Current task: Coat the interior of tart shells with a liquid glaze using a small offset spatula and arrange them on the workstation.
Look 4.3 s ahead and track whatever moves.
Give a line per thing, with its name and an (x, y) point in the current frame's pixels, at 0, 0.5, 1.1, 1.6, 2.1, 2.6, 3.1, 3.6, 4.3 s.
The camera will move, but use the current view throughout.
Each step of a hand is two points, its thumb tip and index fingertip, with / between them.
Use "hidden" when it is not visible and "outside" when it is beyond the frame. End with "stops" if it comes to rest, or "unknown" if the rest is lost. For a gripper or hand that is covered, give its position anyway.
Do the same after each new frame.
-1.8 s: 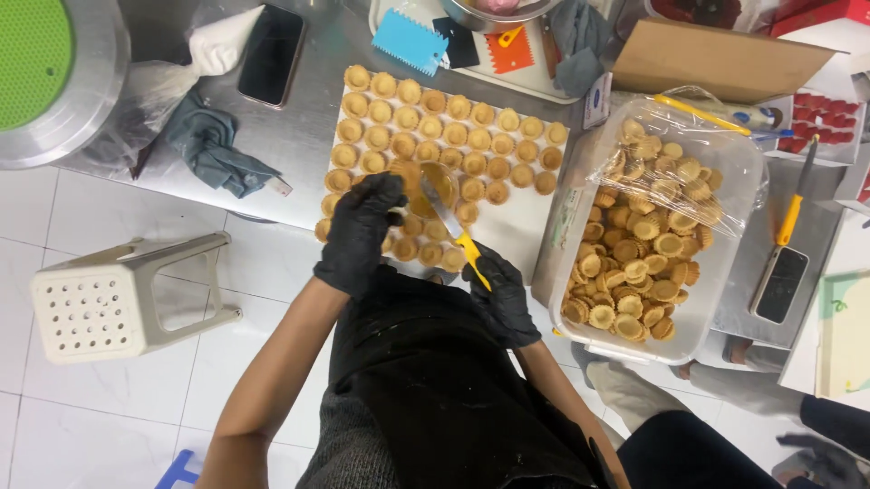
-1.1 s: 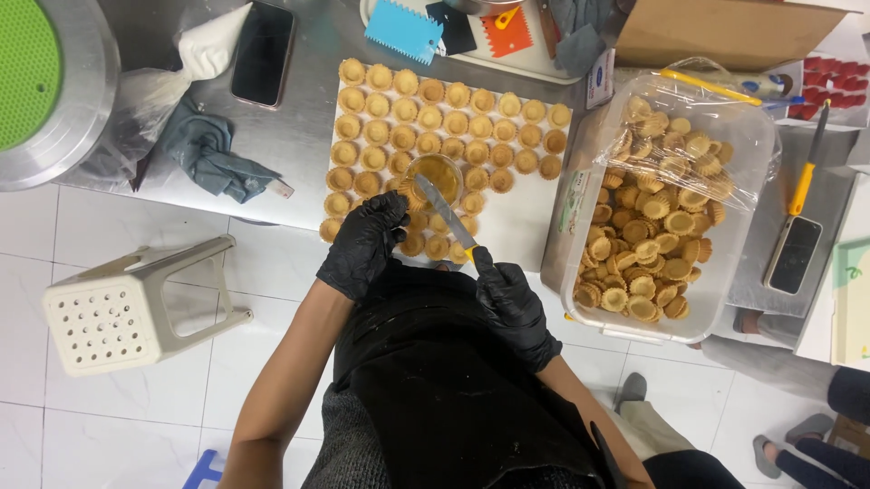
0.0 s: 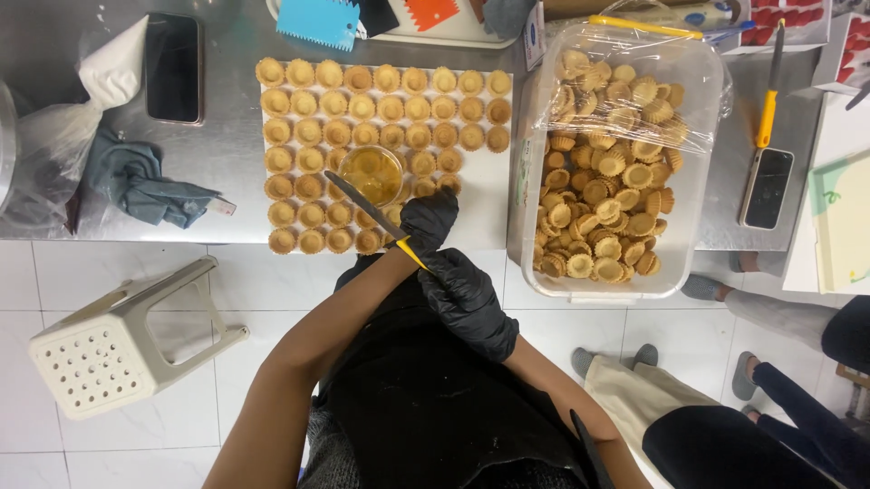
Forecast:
yellow-handled offset spatula: (379, 219) (402, 191) (425, 179) (384, 197) (387, 219) (390, 232) (399, 222) (451, 201) (423, 214)
small golden tart shell: hidden hidden hidden (489, 280) (317, 234) (330, 204) (340, 209) (440, 230) (448, 219)
left hand: (440, 196)/(431, 197) (516, 217)/(534, 185) (548, 174)/(549, 166) (486, 277)/(496, 264) (312, 245)/(321, 235) (331, 211)/(337, 208) (336, 218)/(339, 212) (436, 238)/(440, 226) (496, 227)/(506, 216)
right hand: (428, 281)/(425, 258) (457, 241)/(440, 216) (486, 220)/(459, 199) (419, 212)/(409, 202) (424, 243)/(412, 232) (440, 288)/(430, 255) (452, 289)/(427, 252) (500, 247)/(484, 217) (484, 258)/(466, 241)

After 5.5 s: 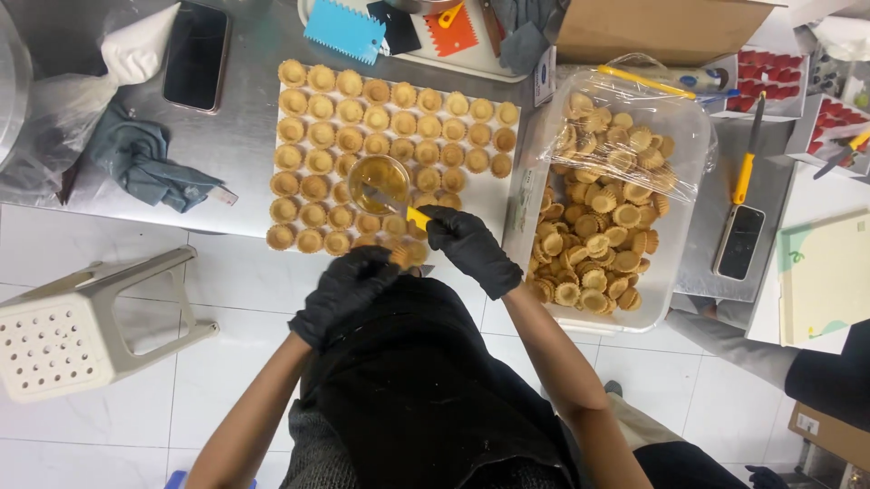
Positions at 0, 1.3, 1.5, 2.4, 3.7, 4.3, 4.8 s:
yellow-handled offset spatula: (402, 209) (418, 217) (422, 217) (449, 209) (472, 198) (469, 197) (446, 177)
small golden tart shell: (400, 255) (378, 193) (383, 195) (456, 244) (444, 252) (437, 245) (437, 245)
left hand: (395, 274)/(388, 262) (367, 203)/(372, 203) (369, 208)/(374, 208) (445, 249)/(437, 244) (445, 246)/(444, 201) (459, 209)/(450, 192) (584, 208)/(565, 213)
right hand: (435, 232)/(424, 212) (455, 283)/(447, 249) (453, 279)/(443, 239) (483, 258)/(481, 229) (511, 248)/(501, 217) (509, 248)/(501, 216) (504, 241)/(480, 207)

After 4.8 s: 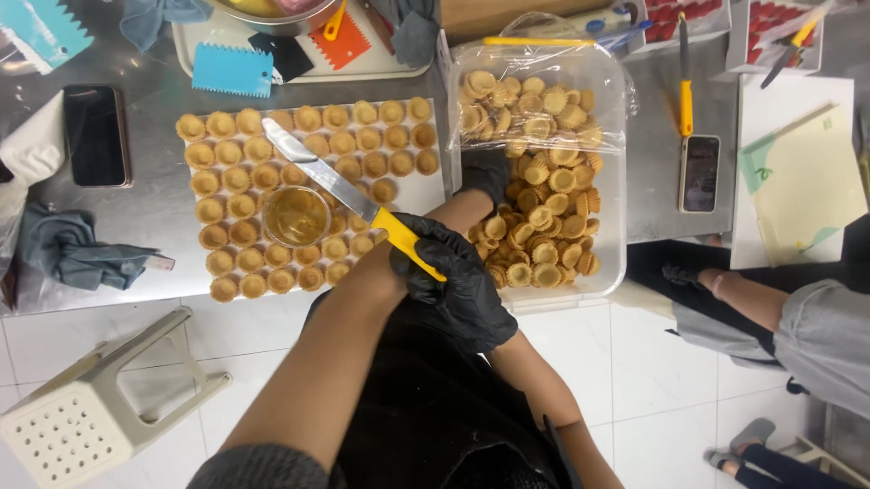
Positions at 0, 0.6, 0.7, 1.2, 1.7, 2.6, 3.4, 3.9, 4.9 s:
yellow-handled offset spatula: (356, 202) (434, 191) (431, 193) (349, 213) (400, 217) (479, 210) (590, 209) (612, 208) (434, 213)
small golden tart shell: hidden hidden (393, 168) (308, 178) (331, 172) (419, 185) stops
left hand: (522, 189)/(511, 197) (446, 210)/(450, 194) (375, 188)/(384, 184) (288, 195)/(293, 188) (303, 198)/(308, 189) (412, 200)/(411, 199) (459, 172)/(463, 161) (504, 164)/(503, 164) (376, 189)/(388, 179)
right hand: (429, 250)/(402, 221) (494, 243)/(479, 208) (481, 253)/(464, 213) (407, 265)/(375, 230) (450, 288)/(423, 251) (507, 266)/(498, 224) (605, 274)/(589, 226) (626, 276)/(611, 236) (474, 273)/(460, 239)

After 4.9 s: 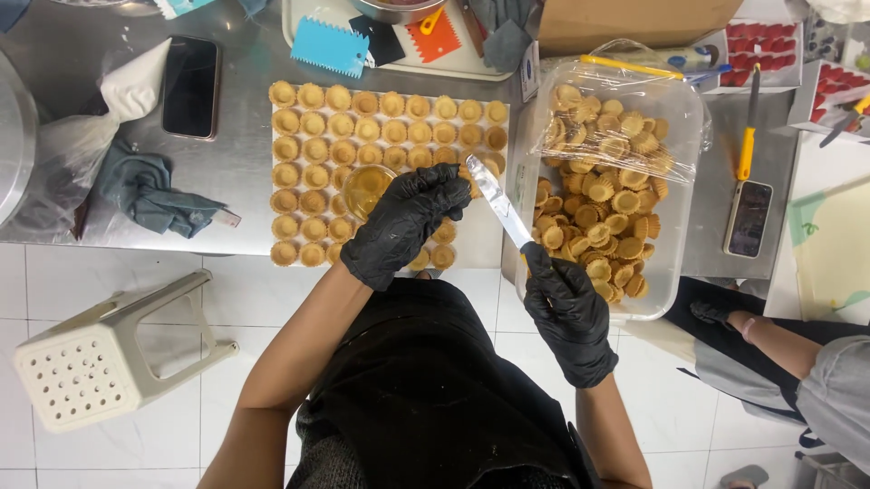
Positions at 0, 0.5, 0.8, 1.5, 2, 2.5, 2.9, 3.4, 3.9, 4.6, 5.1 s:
yellow-handled offset spatula: (508, 220) (568, 224) (576, 242) (641, 260) (636, 258) (540, 219) (515, 230) (530, 236) (575, 236) (648, 271) (658, 271)
small golden tart shell: (469, 179) (479, 230) (465, 218) (477, 216) stops
small golden tart shell: hidden hidden hidden hidden (541, 190) (510, 191) (477, 175) (493, 190) (482, 236) hidden hidden
left hand: (454, 189)/(464, 181) (474, 247)/(475, 239) (459, 239)/(457, 237) (522, 218)/(533, 207) (558, 229)/(548, 218) (493, 198)/(504, 189) (453, 183)/(464, 178) (475, 200)/(480, 191) (472, 249)/(480, 237) (487, 252)/(493, 234) (530, 227)/(528, 226)
right hand: (537, 283)/(535, 248) (571, 290)/(588, 263) (585, 305)/(596, 277) (649, 317)/(645, 280) (661, 309)/(638, 278) (557, 282)/(565, 253) (540, 294)/(538, 258) (546, 294)/(556, 265) (591, 301)/(589, 268) (646, 324)/(648, 292) (662, 325)/(654, 290)

